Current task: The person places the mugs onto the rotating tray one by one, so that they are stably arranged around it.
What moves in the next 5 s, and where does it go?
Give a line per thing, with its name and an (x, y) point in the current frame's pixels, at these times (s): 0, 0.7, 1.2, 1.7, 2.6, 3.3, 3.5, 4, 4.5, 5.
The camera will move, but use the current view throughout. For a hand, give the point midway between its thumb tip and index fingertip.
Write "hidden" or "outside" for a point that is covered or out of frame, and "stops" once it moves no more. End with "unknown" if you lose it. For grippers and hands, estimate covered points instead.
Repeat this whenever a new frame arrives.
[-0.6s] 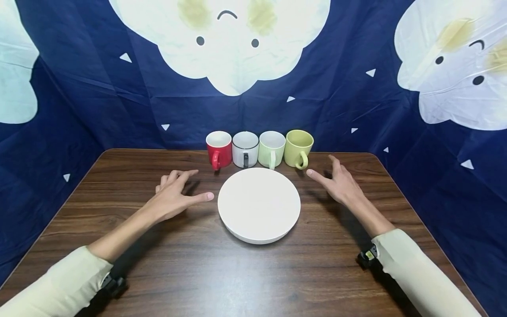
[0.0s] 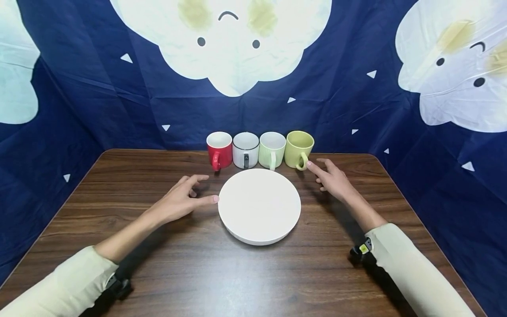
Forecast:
yellow-green mug: (299, 149) (299, 149) (299, 149) (299, 149) (299, 149) (300, 149) (301, 150) (306, 150) (309, 155) (304, 159)
left hand: (205, 188) (213, 193) (214, 194) (217, 195) (219, 198) stops
right hand: (306, 160) (296, 161) (293, 162) (292, 162) (293, 163) (298, 161) (301, 162) (307, 163) (312, 168) (310, 172)

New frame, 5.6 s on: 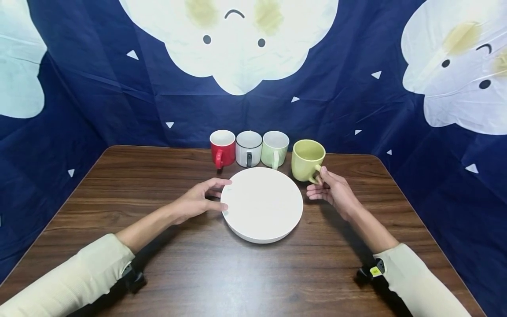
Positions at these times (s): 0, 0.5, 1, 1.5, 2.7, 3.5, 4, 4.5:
yellow-green mug: (308, 160) (305, 160) (299, 164) (294, 167) (287, 172) (282, 177) (281, 178) (280, 184)
right hand: (313, 176) (312, 177) (308, 181) (305, 186) (299, 192) (296, 197) (296, 199) (294, 204)

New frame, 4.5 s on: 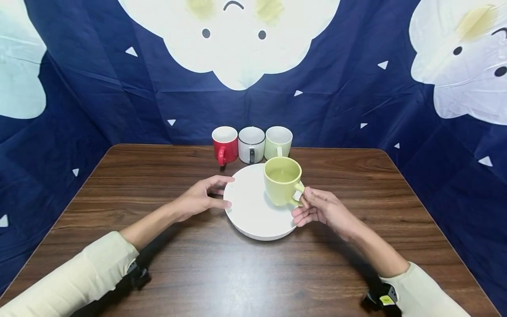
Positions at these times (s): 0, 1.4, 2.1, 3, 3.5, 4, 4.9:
yellow-green mug: (283, 180) (272, 198) (276, 201) stops
right hand: (298, 201) (293, 220) (294, 227) (295, 227) (293, 223) (294, 217) (309, 192)

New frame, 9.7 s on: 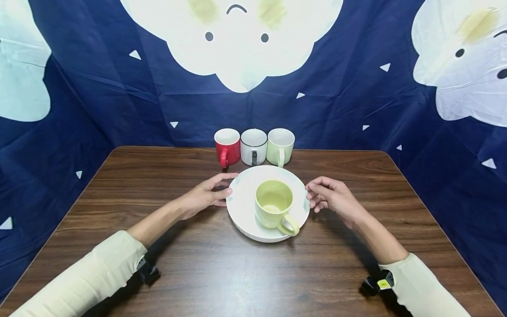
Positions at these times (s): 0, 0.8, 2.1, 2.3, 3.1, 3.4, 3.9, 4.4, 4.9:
yellow-green mug: (273, 204) (273, 204) (270, 205) (268, 204) (262, 202) (260, 201) stops
right hand: (301, 188) (302, 182) (301, 176) stops

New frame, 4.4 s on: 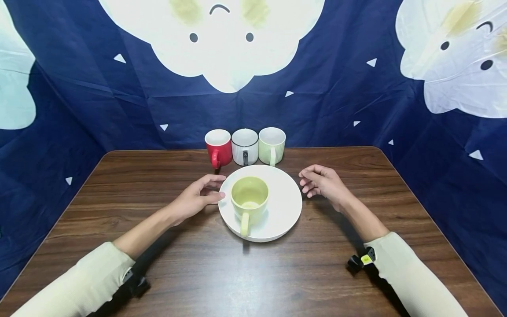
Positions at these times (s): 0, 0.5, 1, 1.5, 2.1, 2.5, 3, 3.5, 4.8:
right hand: (295, 175) (294, 176) (293, 175) (291, 174) (288, 167) (283, 162) (274, 158) (263, 156) (288, 159)

